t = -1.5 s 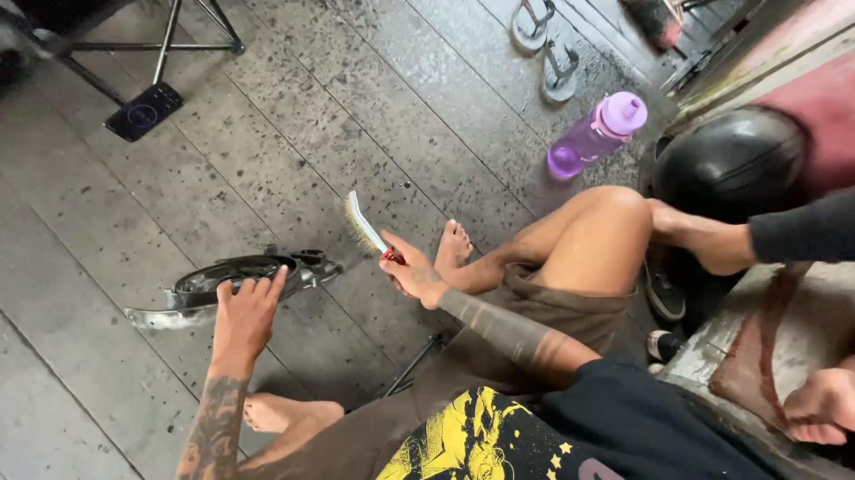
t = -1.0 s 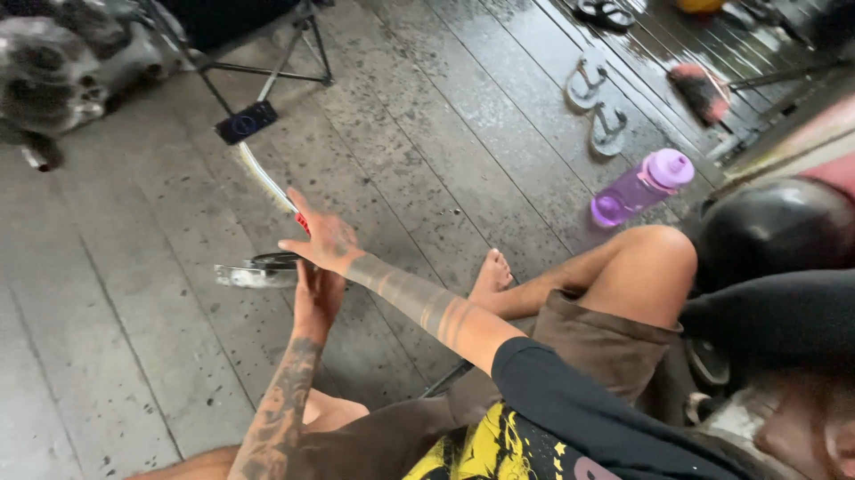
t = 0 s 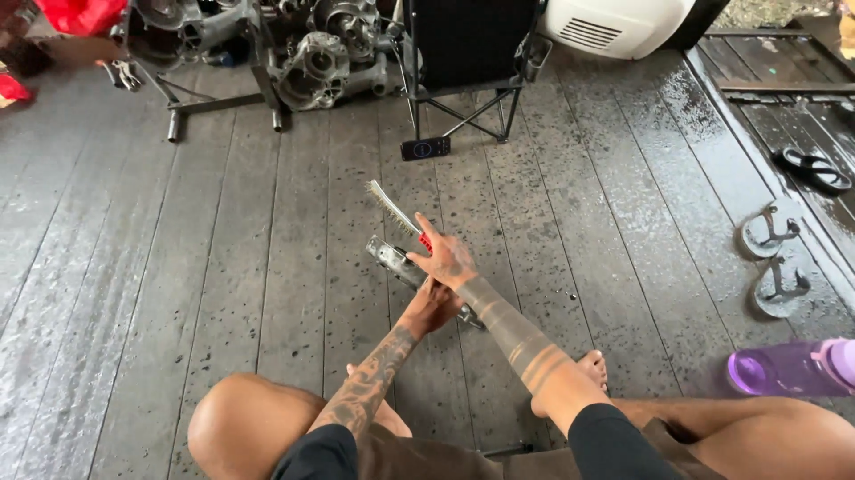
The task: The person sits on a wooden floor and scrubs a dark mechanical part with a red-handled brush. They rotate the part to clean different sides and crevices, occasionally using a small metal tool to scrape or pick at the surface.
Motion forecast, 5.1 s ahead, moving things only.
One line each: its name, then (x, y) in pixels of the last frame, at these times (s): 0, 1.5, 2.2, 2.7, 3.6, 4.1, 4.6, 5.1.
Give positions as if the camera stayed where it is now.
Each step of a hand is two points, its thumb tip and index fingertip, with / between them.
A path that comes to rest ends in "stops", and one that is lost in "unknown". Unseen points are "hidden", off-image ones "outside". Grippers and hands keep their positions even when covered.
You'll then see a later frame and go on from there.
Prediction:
dark metal engine casing: (413, 273) (444, 302) (429, 308) (440, 297) (465, 280) (465, 282) (470, 306) (478, 318)
red-handled wire brush: (407, 224) (430, 244) (503, 266) (544, 342) (492, 313) (494, 326) (498, 340) (495, 327)
left hand: (458, 295)/(449, 303) (434, 332)/(428, 326) (417, 283)/(384, 280) (427, 279)/(388, 265) (454, 269)/(438, 235) (448, 271)/(435, 237) (454, 269)/(441, 236) (459, 267)/(450, 236)
right hand: (409, 257)/(415, 213) (420, 275)/(435, 249) (497, 292)/(513, 272) (545, 359)/(557, 342) (500, 330)/(491, 324) (498, 340)/(494, 338) (506, 364)/(507, 346) (500, 346)/(502, 331)

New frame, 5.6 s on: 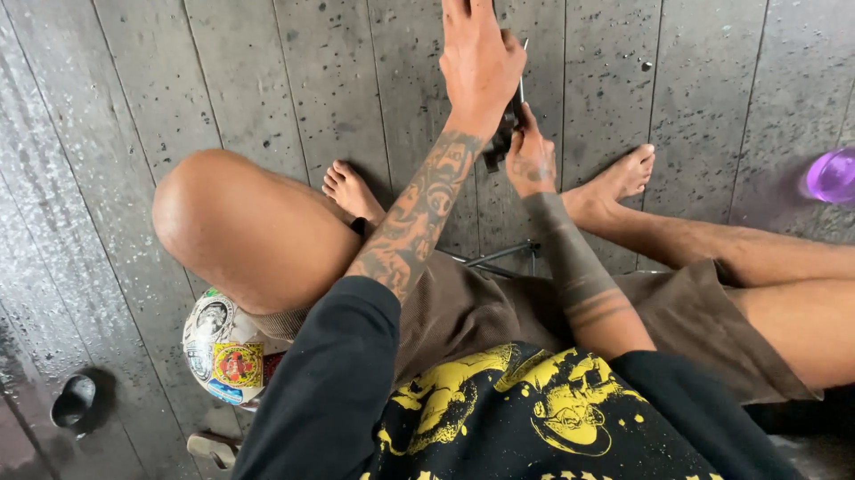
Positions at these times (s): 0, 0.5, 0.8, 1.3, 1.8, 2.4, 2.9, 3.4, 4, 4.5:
dark metal engine casing: (506, 120) (504, 115) (502, 113) (485, 80) (473, 80) (468, 75) (475, 74) (482, 80) (464, 63) (447, 58)
red-handled wire brush: (520, 100) (520, 114) (520, 115) (517, 109) (511, 141) (508, 129) (509, 118) (511, 146) (505, 111) (498, 124)
left hand: (491, 29)/outside (485, 29)/outside (486, 31)/outside (457, 34)/outside (444, 40)/outside (440, 44)/outside (447, 43)/outside (455, 39)/outside (433, 39)/outside (398, 51)/outside
right hand: (520, 131)/(530, 102) (520, 147)/(528, 120) (520, 144)/(526, 117) (513, 139)/(523, 113) (503, 170)/(516, 142) (497, 157)/(521, 122) (494, 158)/(519, 109) (503, 194)/(516, 143) (491, 152)/(514, 102) (479, 166)/(507, 118)

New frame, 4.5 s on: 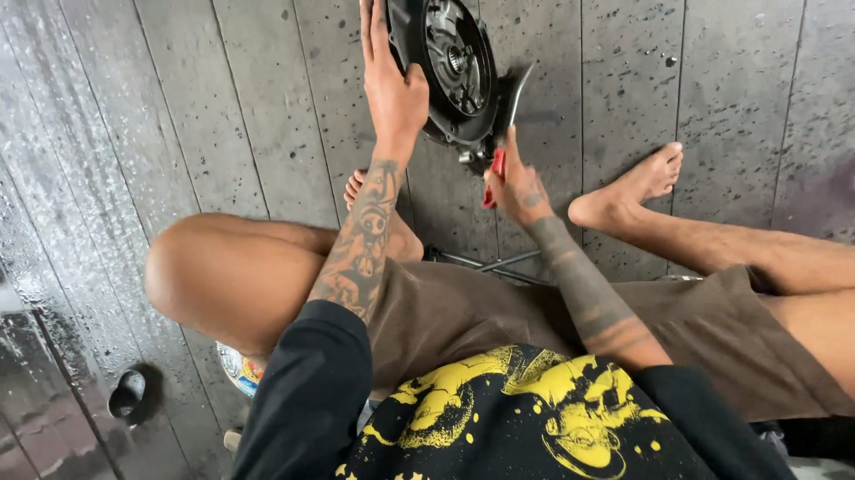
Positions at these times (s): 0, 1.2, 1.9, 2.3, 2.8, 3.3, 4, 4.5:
dark metal engine casing: (452, 69) (441, 82) (447, 84) (443, 84) (448, 85) (436, 97) (454, 95) (455, 87)
red-handled wire brush: (508, 131) (666, 130) (513, 148) (500, 149) (520, 135) (580, 160) (521, 149) (518, 157)
left hand: (406, 65)/(377, 1) (375, 80)/(343, 11) (385, 80)/(355, 10) (385, 79)/(354, 14) (395, 76)/(362, 8) (373, 93)/(336, 44) (412, 96)/(371, 38) (414, 99)/(376, 36)
right hand: (490, 172)/(517, 124) (646, 142)/(649, 130) (505, 181)/(517, 142) (490, 182)/(505, 141) (512, 165)/(512, 132) (574, 186)/(587, 153) (509, 184)/(532, 147) (509, 198)/(526, 157)

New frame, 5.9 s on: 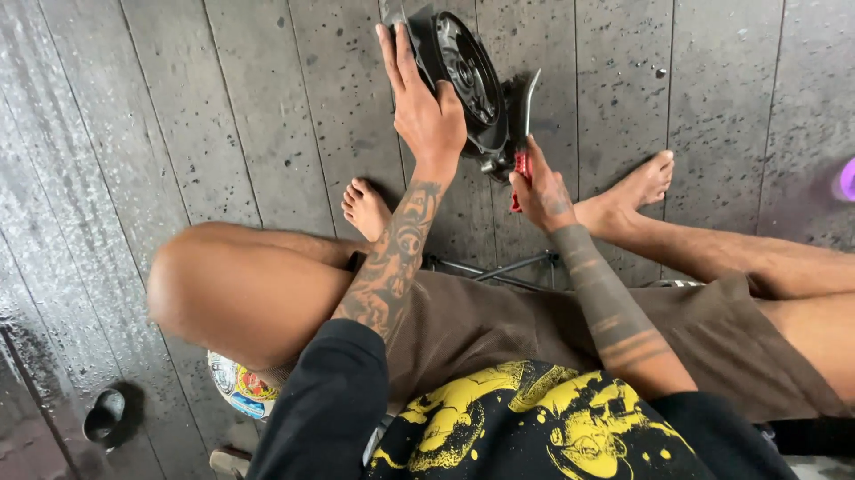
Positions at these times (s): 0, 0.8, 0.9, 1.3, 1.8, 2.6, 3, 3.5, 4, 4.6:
dark metal engine casing: (464, 84) (464, 83) (464, 84) (460, 87) (437, 96) (437, 81) (441, 83) (448, 84) (428, 101) (438, 92)
red-handled wire brush: (524, 137) (520, 142) (523, 155) (525, 160) (575, 106) (560, 149) (507, 139) (508, 166) (549, 143) (513, 165)
left hand: (434, 87)/(398, 27) (431, 91)/(399, 31) (433, 87)/(403, 28) (428, 99)/(396, 35) (386, 105)/(351, 46) (372, 88)/(348, 24) (378, 95)/(357, 22) (393, 97)/(364, 33) (362, 114)/(323, 74) (383, 108)/(344, 53)
right hand: (518, 175)/(530, 134) (514, 179)/(530, 138) (515, 195)/(531, 154) (519, 198)/(530, 155) (567, 137)/(590, 108) (559, 177)/(570, 151) (501, 172)/(514, 136) (499, 192)/(515, 161) (545, 170)/(557, 137) (509, 188)/(522, 163)

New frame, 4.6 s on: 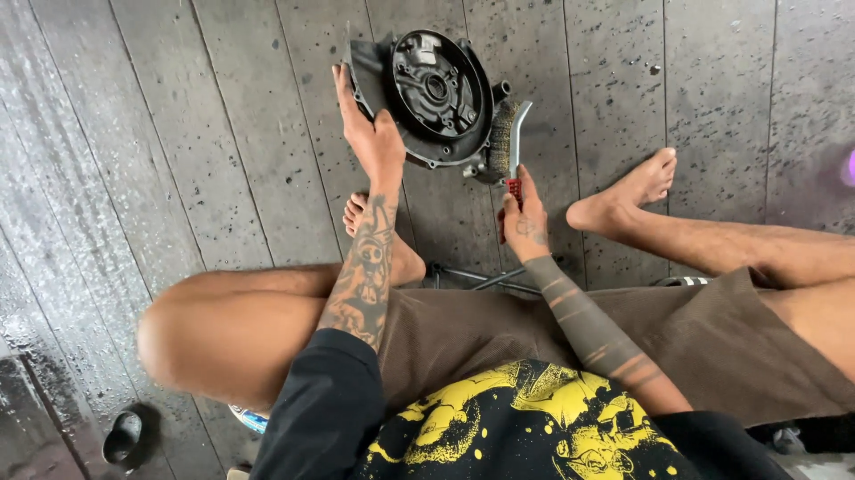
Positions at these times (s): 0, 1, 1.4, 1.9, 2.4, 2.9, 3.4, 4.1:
dark metal engine casing: (433, 100) (433, 108) (432, 117) (424, 120) (422, 125) (424, 126) (422, 128) (440, 117)
red-handled wire brush: (513, 168) (513, 129) (519, 129) (655, 111) (606, 126) (585, 133) (575, 130) (592, 125)
left hand: (379, 119)/(337, 68) (387, 135)/(338, 88) (380, 146)/(330, 105) (351, 157)/(315, 132) (354, 167)/(342, 151) (353, 167)/(342, 159) (353, 169)/(353, 166) (381, 110)/(363, 104)
right hand: (509, 191)/(521, 166) (506, 179)/(520, 137) (515, 162)/(536, 117) (639, 140)/(670, 113) (595, 154)/(624, 127) (576, 157)/(605, 133) (568, 153)/(594, 128) (584, 147)/(606, 123)

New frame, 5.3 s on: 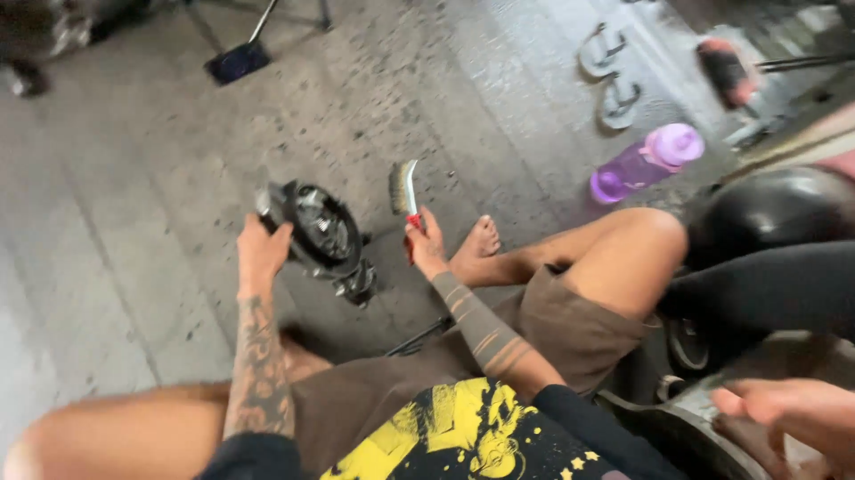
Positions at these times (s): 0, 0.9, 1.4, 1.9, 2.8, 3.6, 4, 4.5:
dark metal engine casing: (325, 239) (296, 220) (304, 218) (319, 212) (314, 219) (329, 207) (314, 220) (322, 226)
red-handled wire brush: (412, 209) (347, 237) (343, 257) (320, 190) (317, 198) (332, 171) (315, 186) (314, 165)
left hand: (285, 224)/(267, 222) (257, 208)/(227, 198) (283, 209)/(242, 188) (310, 203)/(276, 184) (303, 211)/(266, 194) (330, 205)/(294, 179) (303, 211)/(269, 194) (298, 219)/(269, 196)
right hand: (408, 226)/(419, 208) (358, 259)/(353, 232) (356, 280)/(349, 253) (336, 224)/(330, 195) (328, 218)/(321, 198) (343, 191)/(333, 178) (330, 209)/(320, 187) (320, 177)/(316, 164)

